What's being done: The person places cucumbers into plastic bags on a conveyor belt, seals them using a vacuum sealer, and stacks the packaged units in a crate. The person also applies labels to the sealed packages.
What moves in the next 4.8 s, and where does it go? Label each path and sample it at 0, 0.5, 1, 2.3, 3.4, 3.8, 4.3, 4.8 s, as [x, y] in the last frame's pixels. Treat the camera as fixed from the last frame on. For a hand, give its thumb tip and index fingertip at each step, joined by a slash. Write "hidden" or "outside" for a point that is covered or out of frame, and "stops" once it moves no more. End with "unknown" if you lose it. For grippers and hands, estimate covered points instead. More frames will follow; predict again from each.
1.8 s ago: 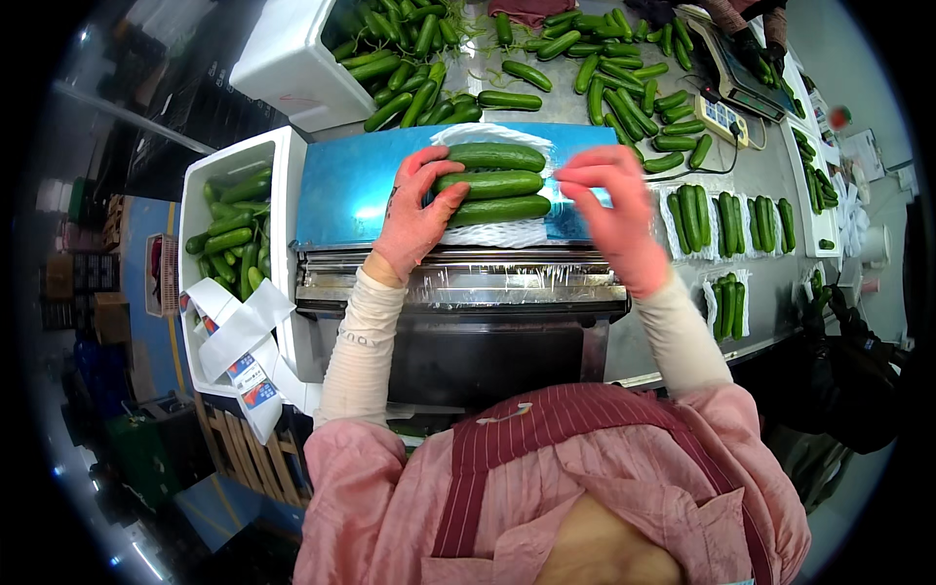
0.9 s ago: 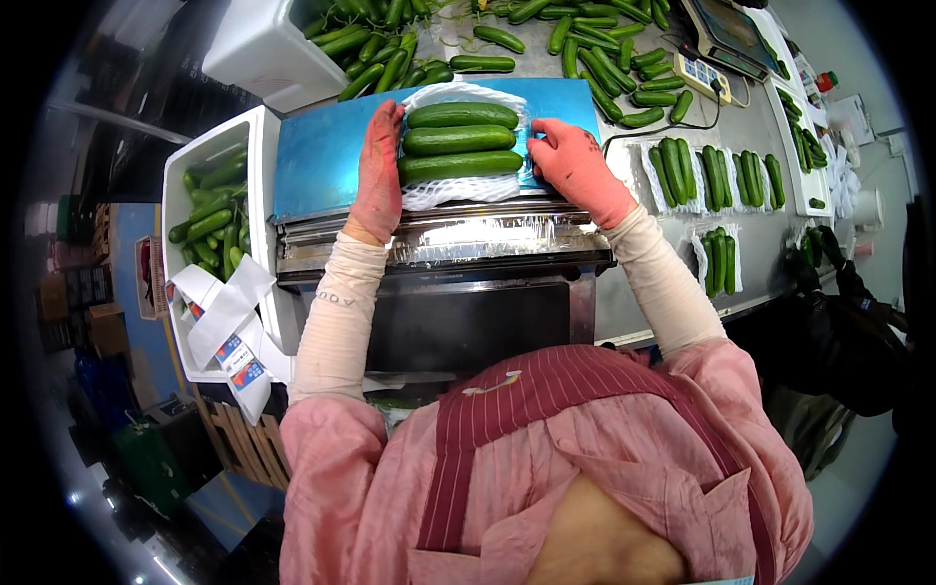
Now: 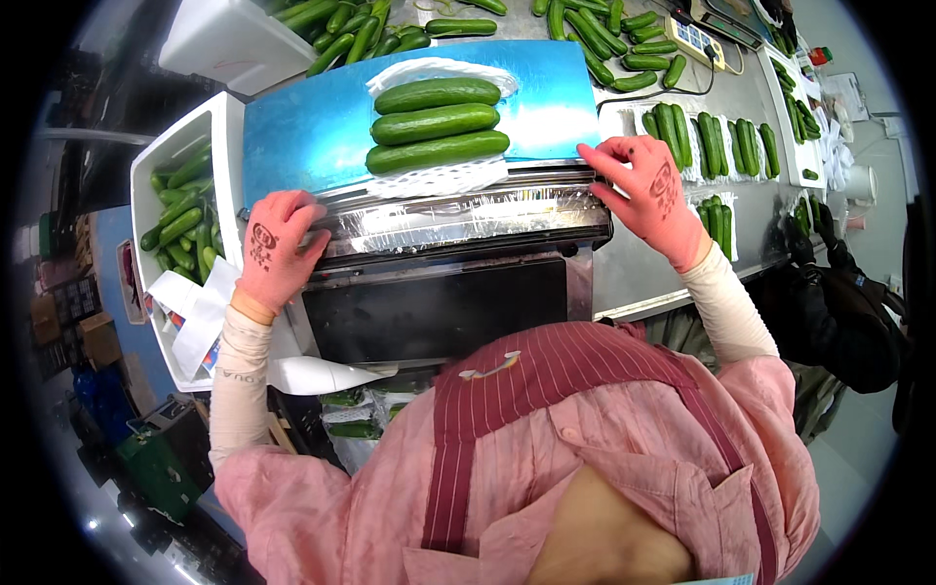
three cucumbers on white foam net: [436, 124] [436, 124] [436, 124] [437, 138] [487, 333] [494, 364] [530, 415] [423, 440]
clear plastic wrap sheet: [456, 221] [455, 217] [468, 234] [437, 146] [485, 339] [493, 369] [530, 425] [423, 447]
left hand: [318, 230]/[320, 211] [346, 232]/[363, 212] [291, 240]/[296, 233] [360, 85]/[373, 88] [413, 310]/[411, 306] [439, 359]/[422, 332] [527, 410]/[507, 374] [396, 463]/[400, 442]
right hand: [601, 179]/[583, 147] [580, 194]/[550, 189] [631, 230]/[614, 216] [517, 84]/[505, 104] [529, 259]/[519, 257] [505, 290]/[502, 288] [510, 356]/[492, 346] [522, 368]/[511, 350]

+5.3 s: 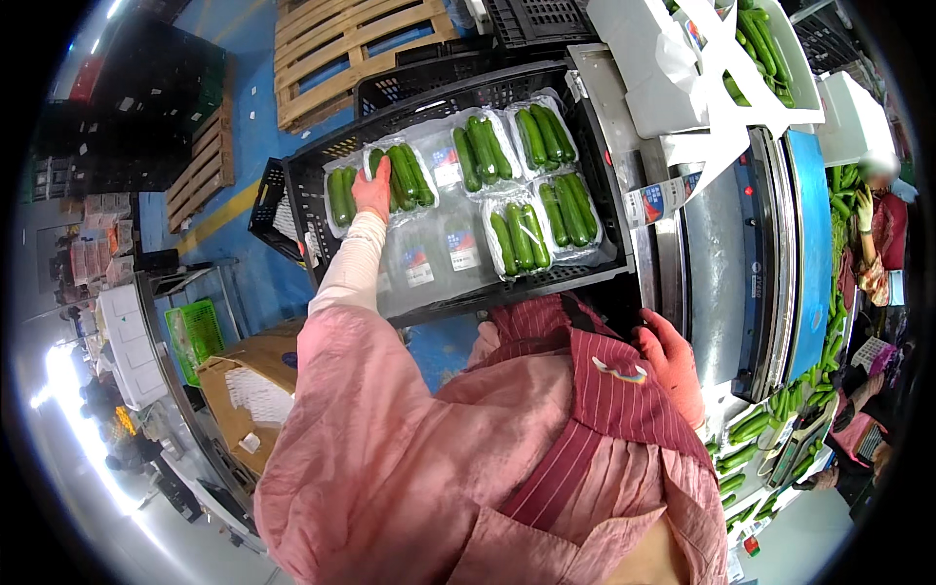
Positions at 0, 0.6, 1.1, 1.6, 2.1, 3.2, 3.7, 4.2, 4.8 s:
three cucumbers on white foam net: [709, 467] [709, 467] [709, 467] [709, 467] [709, 467] [707, 423] [804, 386] [815, 263] [832, 270]
left hand: [384, 159]/[367, 166] [392, 164]/[368, 161] [423, 171]/[396, 145] [351, 187]/[322, 180] [710, 145]/[711, 96] [719, 415]/[724, 385] [818, 349]/[814, 317] [816, 211]/[791, 186] [824, 208]/[815, 196]
right hand: [644, 334]/[645, 314] [640, 328]/[642, 309] [645, 341]/[650, 323] [679, 391]/[676, 378] [665, 433]/[656, 431] [667, 427]/[667, 429] [767, 401]/[771, 395] [795, 289]/[795, 283] [825, 284]/[833, 282]

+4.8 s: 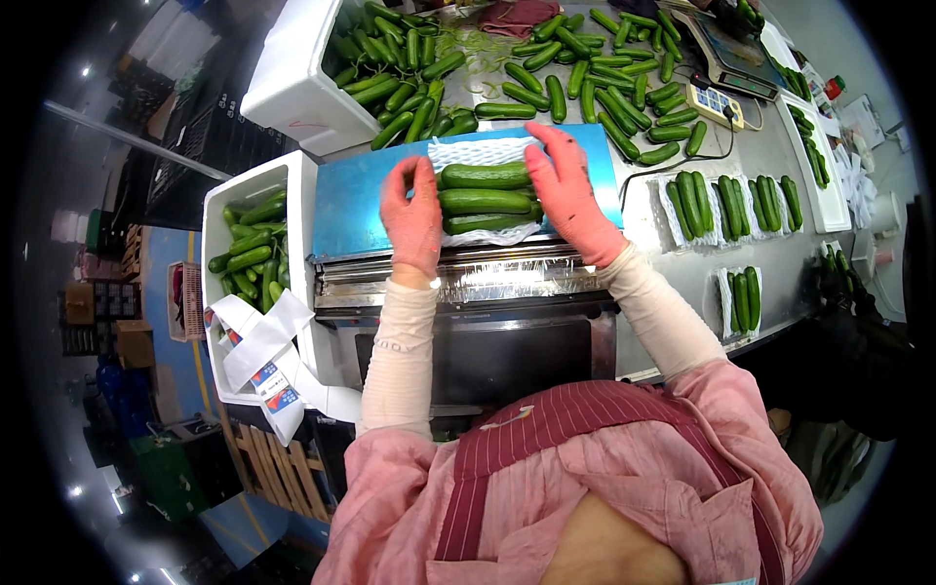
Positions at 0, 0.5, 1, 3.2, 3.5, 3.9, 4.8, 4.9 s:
three cucumbers on white foam net: [486, 195] [490, 194] [492, 194] [492, 197] [492, 197] [496, 195] [503, 210] [529, 228]
clear plastic wrap sheet: [483, 279] [483, 279] [483, 279] [496, 276] [500, 288] [496, 199] [507, 217] [536, 226]
left hand: [427, 164]/[422, 162] [465, 214]/[443, 194] [464, 218]/[448, 195] [412, 280]/[414, 274] [337, 287]/[347, 282] [443, 170]/[445, 143] [439, 159]/[442, 163] [466, 160]/[470, 170]
right hand: [531, 159]/[535, 131] [542, 190]/[521, 158] [542, 186]/[518, 160] [580, 269]/[569, 260] [643, 287]/[635, 276] [540, 155]/[537, 143] [567, 159]/[554, 167] [611, 186]/[590, 184]

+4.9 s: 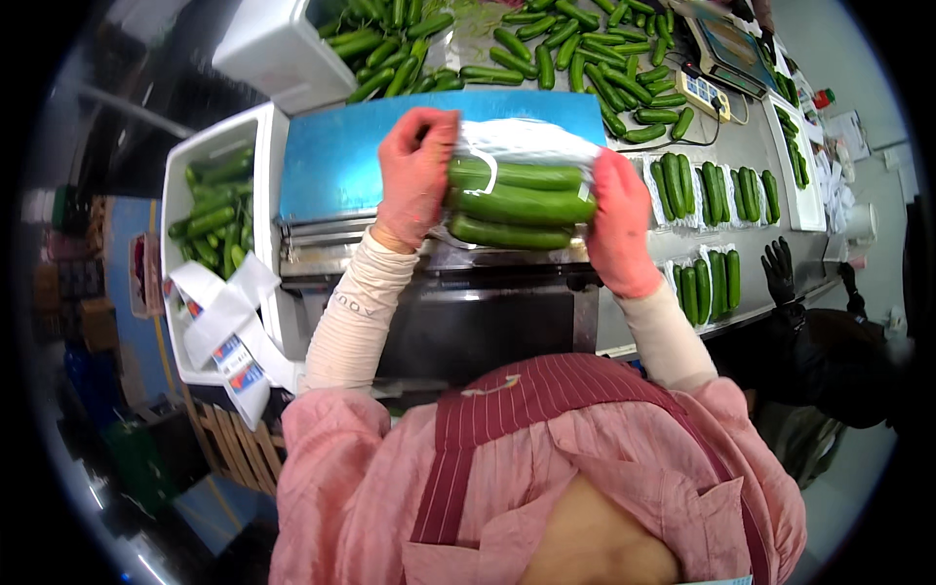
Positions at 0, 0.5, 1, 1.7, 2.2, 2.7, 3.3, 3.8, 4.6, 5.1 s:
three cucumbers on white foam net: [518, 193] [540, 320] [491, 358] [480, 358] [475, 355] [490, 386] [494, 396] [468, 375] [423, 418] [392, 473]
clear plastic wrap sheet: [518, 193] [538, 323] [489, 361] [479, 362] [474, 360] [487, 394] [490, 404] [465, 381] [420, 424] [388, 479]
left hand: [455, 116]/[457, 128] [493, 278]/[404, 239] [432, 346]/[432, 339] [492, 351]/[465, 292] [421, 331]/[452, 307] [403, 384]/[456, 327] [407, 384]/[472, 339] [373, 376]/[392, 323] [395, 443]/[398, 409] [383, 500]/[377, 484]
right hand: [604, 156]/[580, 153] [585, 309]/[567, 287] [523, 306]/[522, 300] [472, 300]/[474, 294] [482, 342]/[473, 299] [515, 373]/[481, 338] [532, 355]/[475, 342] [502, 330]/[459, 325] [421, 404]/[416, 386] [418, 438]/[402, 395]

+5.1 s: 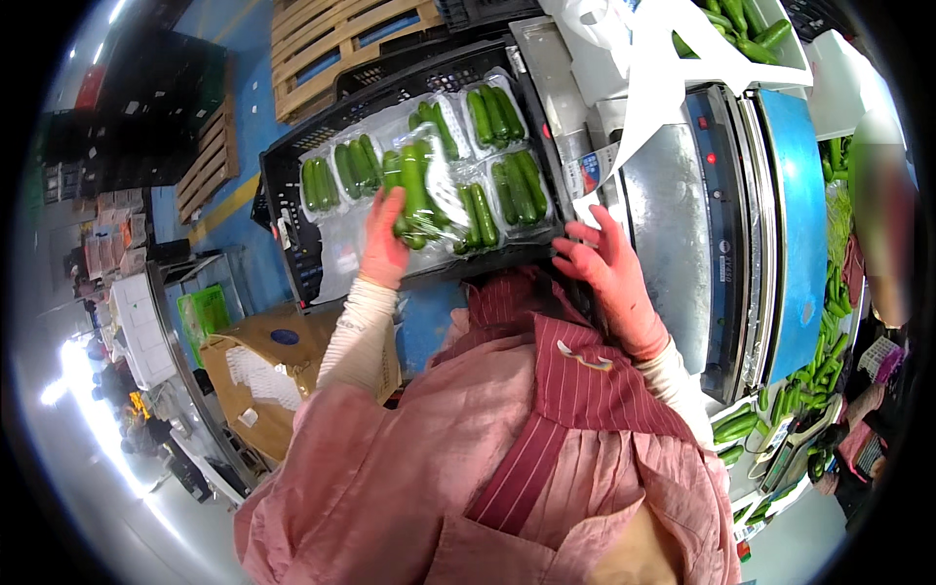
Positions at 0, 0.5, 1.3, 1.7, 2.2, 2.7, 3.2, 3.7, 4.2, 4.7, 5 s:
three cucumbers on white foam net: [421, 193] [489, 238] [443, 171] [386, 151] [408, 150] [403, 157] [401, 154] [391, 153] stops
clear plastic wrap sheet: [421, 193] [489, 238] [444, 171] [386, 151] [408, 150] [402, 157] [401, 153] hidden hidden hidden hidden
left hand: [395, 193]/[403, 178] [494, 253]/[458, 212] [407, 204]/[402, 185] [389, 205]/[404, 192] [382, 206]/[387, 199] [380, 202]/[387, 199] [375, 202]/[376, 189] [421, 145]/[422, 142] [422, 160]/[419, 153] [424, 157]/[419, 151] [428, 162]/[431, 153]
right hand: [575, 250]/[589, 211] [500, 270]/[520, 225] [478, 172]/[447, 162] [410, 145]/[397, 144] [408, 164]/[443, 132] [400, 166]/[436, 136] [396, 166]/[434, 135] [398, 162]/[410, 139] [434, 144]/[441, 133] [448, 139]/[443, 131] [428, 151]/[431, 131]

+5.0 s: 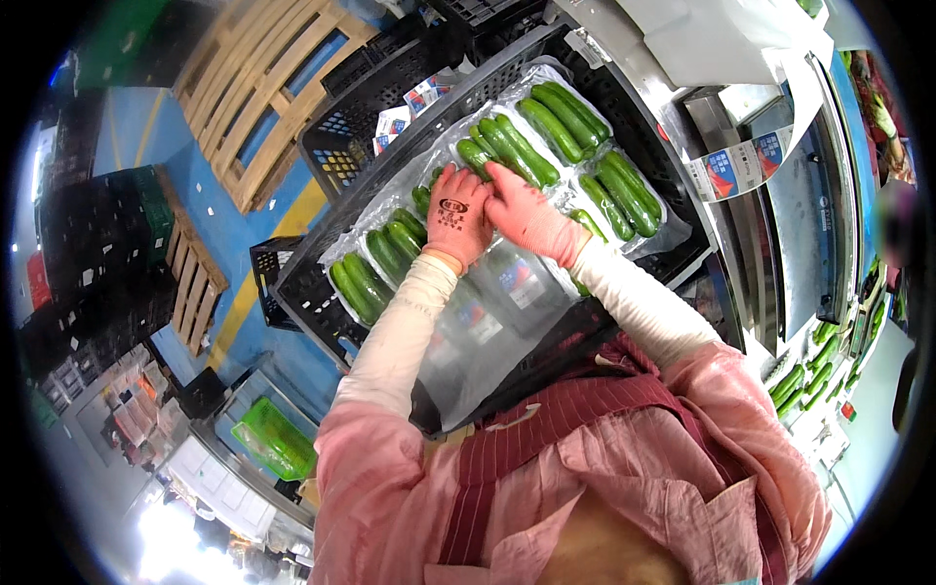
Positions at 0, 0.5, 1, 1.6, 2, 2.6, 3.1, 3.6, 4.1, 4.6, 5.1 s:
three cucumbers on white foam net: [443, 206] [440, 203] [456, 191] [431, 208] hidden hidden hidden hidden hidden hidden hidden
three cucumbers on white foam net: hidden hidden hidden [790, 372] [790, 372] [790, 372] [787, 358] [788, 351] [816, 378] [887, 268] [871, 193]
left hand: [494, 204]/[492, 191] [493, 200]/[486, 189] [478, 193]/[470, 171] [437, 203]/[404, 185] [766, 254]/[771, 213] [790, 320]/[781, 310] [775, 307]/[771, 300] [769, 298]/[772, 290] [802, 323]/[807, 315] [855, 187]/[855, 170] [814, 115]/[810, 103]
right hand: [496, 193]/[485, 165] [492, 164]/[480, 126] [489, 172]/[479, 136] [628, 333]/[657, 297] [749, 383]/[742, 375] [739, 367]/[739, 375] [740, 359]/[743, 367] [745, 357]/[744, 363] [765, 382]/[766, 385] [855, 272]/[855, 263] [844, 213]/[841, 206]

